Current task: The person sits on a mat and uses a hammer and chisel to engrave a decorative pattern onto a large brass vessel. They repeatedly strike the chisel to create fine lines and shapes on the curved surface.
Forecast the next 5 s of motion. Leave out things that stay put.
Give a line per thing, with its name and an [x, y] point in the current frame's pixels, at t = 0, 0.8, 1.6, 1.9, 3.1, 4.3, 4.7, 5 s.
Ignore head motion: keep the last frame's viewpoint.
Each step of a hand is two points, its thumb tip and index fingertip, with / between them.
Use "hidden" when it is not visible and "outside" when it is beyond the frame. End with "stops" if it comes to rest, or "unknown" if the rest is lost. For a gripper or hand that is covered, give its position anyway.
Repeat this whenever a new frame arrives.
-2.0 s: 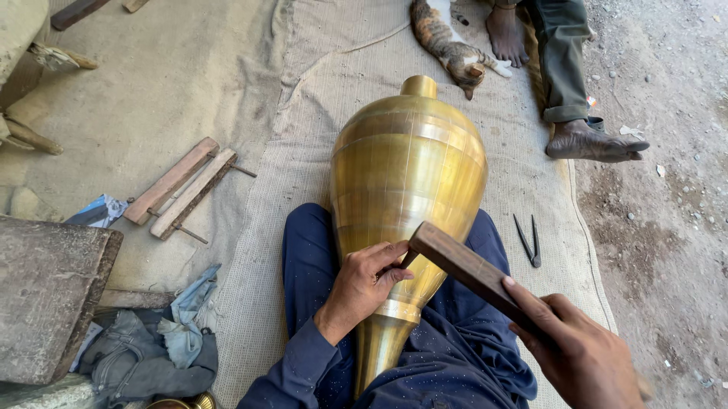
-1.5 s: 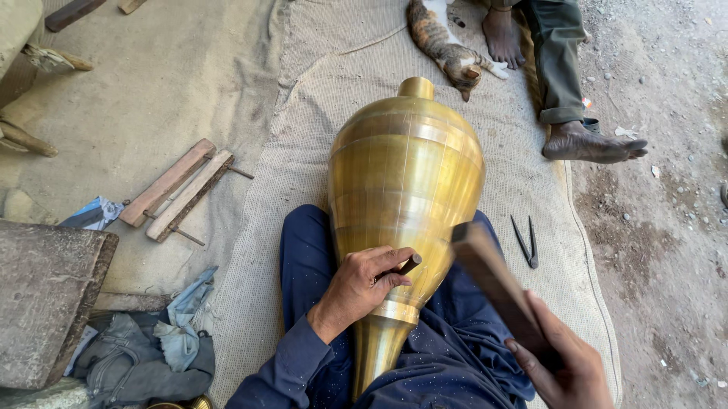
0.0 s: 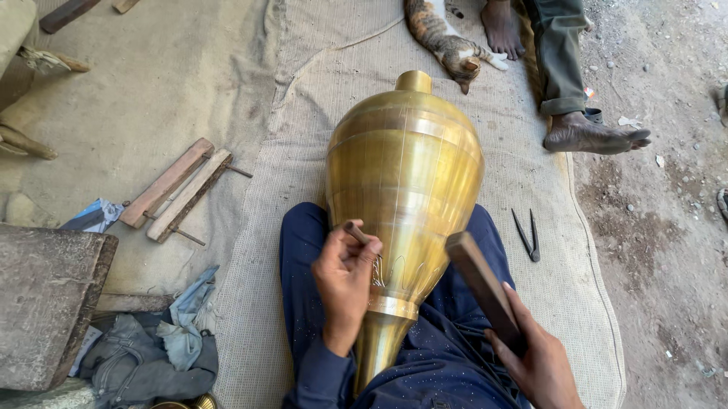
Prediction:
dark wooden mallet stick: [498, 309] [504, 246] [528, 264] [514, 260] [518, 282] [514, 273] stops
small metal chisel: [364, 240] [385, 242] [399, 240] [399, 242] [404, 247] [402, 254] stops
left hand: [376, 240]/[362, 218] [399, 249]/[384, 221] [409, 249]/[399, 220] [412, 251]/[405, 225] [414, 260]/[409, 226] [412, 267]/[407, 234] stops
right hand: [487, 339]/[506, 283] [496, 272]/[472, 215] [504, 288]/[491, 231] [503, 291]/[494, 233] [510, 305]/[518, 242] [504, 304]/[508, 246] [506, 306]/[497, 253] [507, 304]/[509, 237]

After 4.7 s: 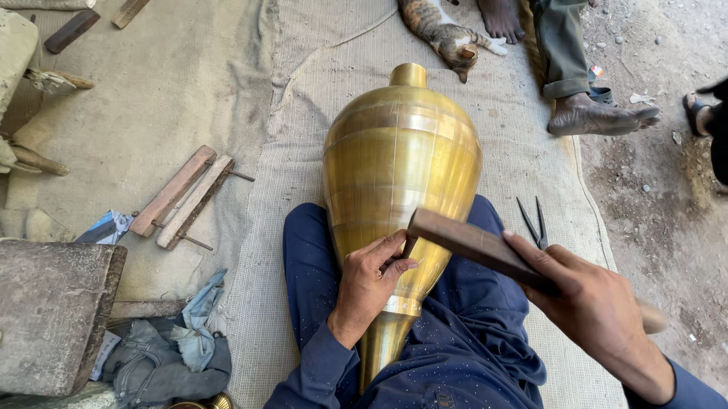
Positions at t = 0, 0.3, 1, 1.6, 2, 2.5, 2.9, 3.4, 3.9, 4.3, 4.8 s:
dark wooden mallet stick: [526, 266] [524, 261] [520, 276] [517, 280] [533, 291] [526, 300] [493, 296] [538, 291] [543, 272] [548, 266] [528, 270]
small metal chisel: [407, 250] [405, 249] [402, 258] [384, 267] [384, 263] [384, 259] [411, 235] [426, 243] [420, 238] [417, 238] [414, 240]
left hand: [418, 264]/[411, 230] [417, 263]/[408, 231] [415, 271]/[409, 241] [412, 270]/[405, 243] [405, 273]/[399, 254] [398, 268]/[388, 244] [418, 249]/[420, 215] [426, 256]/[442, 226] [424, 256]/[431, 222] [424, 254]/[426, 221] [420, 253]/[420, 221]
right hand: [515, 297]/[503, 243] [514, 295]/[513, 227] [522, 309]/[512, 248] [527, 311]/[507, 249] [539, 313]/[499, 266] [517, 322]/[507, 266] [475, 321]/[502, 268] [508, 309]/[539, 263] [517, 295]/[540, 237] [514, 292]/[530, 234] [521, 295]/[528, 232]

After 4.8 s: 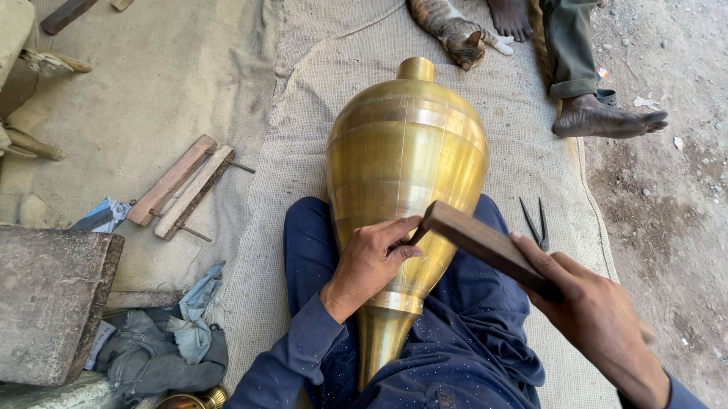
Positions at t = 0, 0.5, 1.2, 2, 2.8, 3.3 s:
dark wooden mallet stick: [529, 270] [531, 269] [537, 273] [527, 277] [522, 282] [523, 286]
small metal chisel: [415, 237] [413, 240] [411, 242] [412, 245] [412, 249] [411, 252]
left hand: [421, 251]/[422, 218] [420, 255]/[419, 223] [418, 258]/[417, 226] [418, 260]/[415, 227] [418, 264]/[417, 235] [417, 267]/[419, 234]
right hand: [520, 296]/[530, 233] [518, 297]/[521, 241] [520, 304]/[523, 242] [521, 307]/[522, 246] [517, 309]/[525, 241] [513, 312]/[515, 255]

